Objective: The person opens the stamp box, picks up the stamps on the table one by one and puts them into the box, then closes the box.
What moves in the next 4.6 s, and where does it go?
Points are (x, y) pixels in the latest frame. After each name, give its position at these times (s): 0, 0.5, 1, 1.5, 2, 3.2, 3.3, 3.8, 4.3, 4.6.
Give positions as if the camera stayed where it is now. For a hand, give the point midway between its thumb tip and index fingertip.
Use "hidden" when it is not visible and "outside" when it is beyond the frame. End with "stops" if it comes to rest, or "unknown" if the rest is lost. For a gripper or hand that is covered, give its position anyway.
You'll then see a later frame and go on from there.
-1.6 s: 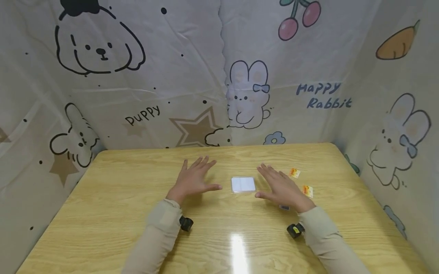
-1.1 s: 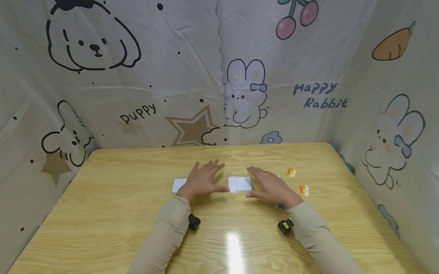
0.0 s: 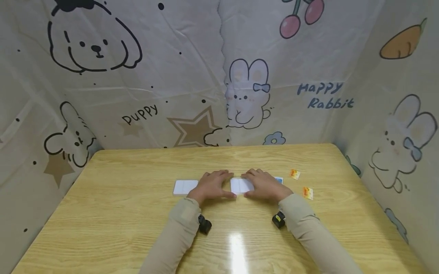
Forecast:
clear plastic lid: (242, 185) (242, 185) (243, 185) (248, 190) (250, 214) (249, 226) stops
right hand: (241, 183) (241, 184) (243, 182) (249, 190) (251, 210) (248, 224) (247, 224) (247, 209) (238, 200) (229, 198)

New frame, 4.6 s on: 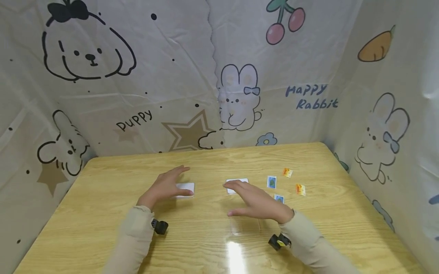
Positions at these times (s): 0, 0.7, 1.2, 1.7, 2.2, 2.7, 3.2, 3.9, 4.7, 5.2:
clear plastic lid: (183, 190) (183, 190) (183, 190) (183, 190) (183, 190) (183, 190) (183, 190) (183, 189) (181, 214) (181, 227)
left hand: (192, 178) (176, 187) stops
right hand: (225, 197) (205, 195) (194, 192) (189, 190) (187, 189) (188, 188) (188, 188) (189, 187) (188, 209) (188, 221)

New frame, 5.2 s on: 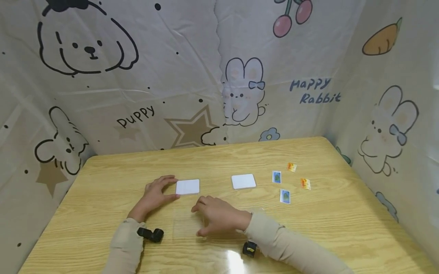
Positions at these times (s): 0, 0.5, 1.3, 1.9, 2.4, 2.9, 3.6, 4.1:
left hand: (180, 186) (179, 186) (179, 186) (180, 186) (192, 175) (223, 169) (236, 173) (235, 177)
right hand: (196, 219) (195, 224) (193, 226) (196, 219) (218, 200) (244, 188) (271, 184) (278, 187)

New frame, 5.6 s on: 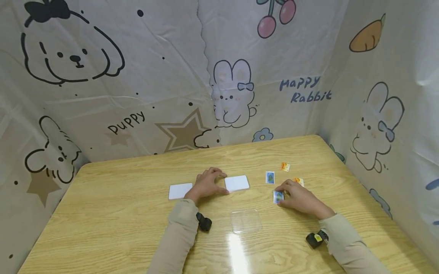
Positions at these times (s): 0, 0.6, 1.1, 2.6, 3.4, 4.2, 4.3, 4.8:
blue and green stamp: (279, 197) (268, 191) (249, 183) (231, 184) stops
right hand: (274, 195) (264, 190) (246, 182) (230, 183) (236, 177) (261, 175) (263, 175) (267, 176)

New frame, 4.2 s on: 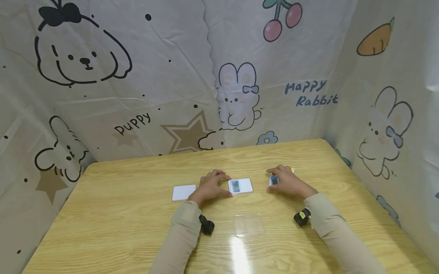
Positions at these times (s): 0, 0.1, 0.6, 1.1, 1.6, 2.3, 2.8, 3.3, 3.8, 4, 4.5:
blue and green stamp: (274, 180) (273, 181) (274, 181) (274, 182) (272, 182) (256, 181) (246, 184) stops
right hand: (264, 179) (266, 178) (271, 179) (270, 180) (268, 181) (252, 181) (243, 184) (242, 184) (242, 185) (243, 185) (254, 176)

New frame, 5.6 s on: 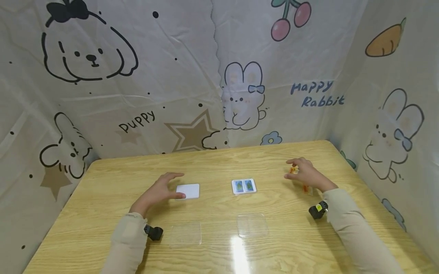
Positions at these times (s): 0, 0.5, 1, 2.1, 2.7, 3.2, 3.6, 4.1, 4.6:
orange and yellow stamp: (294, 170) (294, 170) (294, 172) (293, 173) (293, 174) (286, 168) (269, 164) (234, 167) (210, 173)
left hand: (186, 183) (182, 185) (180, 187) stops
right hand: (283, 168) (287, 169) (289, 171) (287, 173) (287, 173) (279, 167) (261, 165) (228, 168) (205, 175)

